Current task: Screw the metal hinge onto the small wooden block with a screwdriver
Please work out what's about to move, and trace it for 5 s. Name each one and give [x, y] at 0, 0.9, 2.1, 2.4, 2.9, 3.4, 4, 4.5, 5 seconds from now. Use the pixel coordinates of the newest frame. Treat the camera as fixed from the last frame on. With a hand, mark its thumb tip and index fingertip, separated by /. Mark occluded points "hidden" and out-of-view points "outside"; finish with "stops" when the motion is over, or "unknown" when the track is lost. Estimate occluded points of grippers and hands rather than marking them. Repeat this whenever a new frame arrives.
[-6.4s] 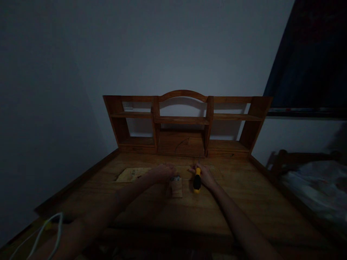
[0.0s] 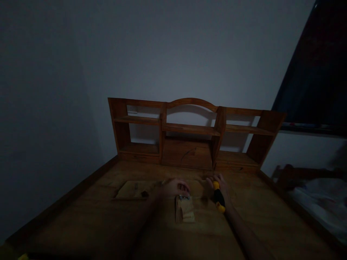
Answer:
yellow and black screwdriver: hidden [214, 166] [204, 173] [203, 171] [189, 168] [194, 169] stops
left hand: [190, 196]/[191, 192] [188, 187]/[188, 188] [187, 190]/[187, 190] [187, 190]/[187, 190] [187, 190]/[187, 190] [187, 190]/[187, 191] [188, 190]/[187, 191] [188, 190]/[188, 191] [188, 187]/[187, 192]

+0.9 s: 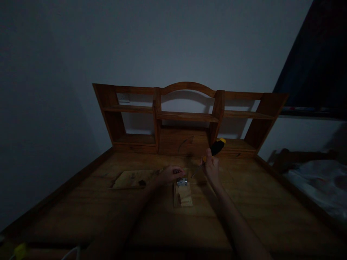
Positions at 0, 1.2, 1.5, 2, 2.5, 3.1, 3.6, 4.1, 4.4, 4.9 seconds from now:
yellow and black screwdriver: [211, 153] [201, 160] [199, 158] [185, 155] [189, 156] stops
right hand: [206, 152]/[202, 165] [194, 160]/[196, 171] [192, 159]/[195, 170] [178, 153]/[182, 144] [188, 151]/[183, 139] [187, 147]/[187, 143] [187, 147]/[185, 143] [188, 148]/[185, 143] [185, 146]/[187, 146] [187, 147]/[185, 141]

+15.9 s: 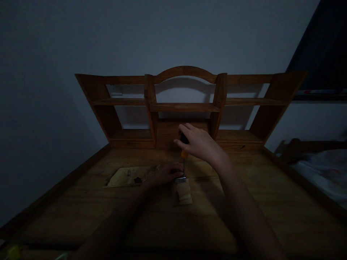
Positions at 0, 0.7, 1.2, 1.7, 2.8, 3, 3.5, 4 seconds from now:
right hand: [180, 140]/[180, 136] [182, 142]/[180, 137] [183, 142]/[177, 135] [181, 142]/[177, 132] [181, 143]/[175, 132] [182, 143]/[176, 131] [183, 144]/[175, 132] [182, 137]/[176, 128]

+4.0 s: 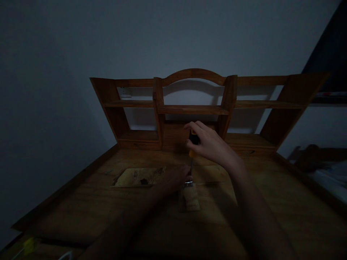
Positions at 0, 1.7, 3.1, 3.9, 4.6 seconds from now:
yellow and black screwdriver: [193, 151] [229, 123] [246, 109] [215, 162] [211, 164]
small wooden block with metal hinge: [189, 196] [189, 196] [198, 151] [191, 154] [198, 159]
left hand: [192, 178]/[191, 176] [122, 164]/[120, 163] [195, 156]/[191, 155] [187, 153]/[188, 153] [200, 164]/[201, 162]
right hand: [191, 141]/[185, 131] [232, 112]/[236, 95] [255, 103]/[281, 96] [218, 161]/[223, 160] [216, 161]/[213, 161]

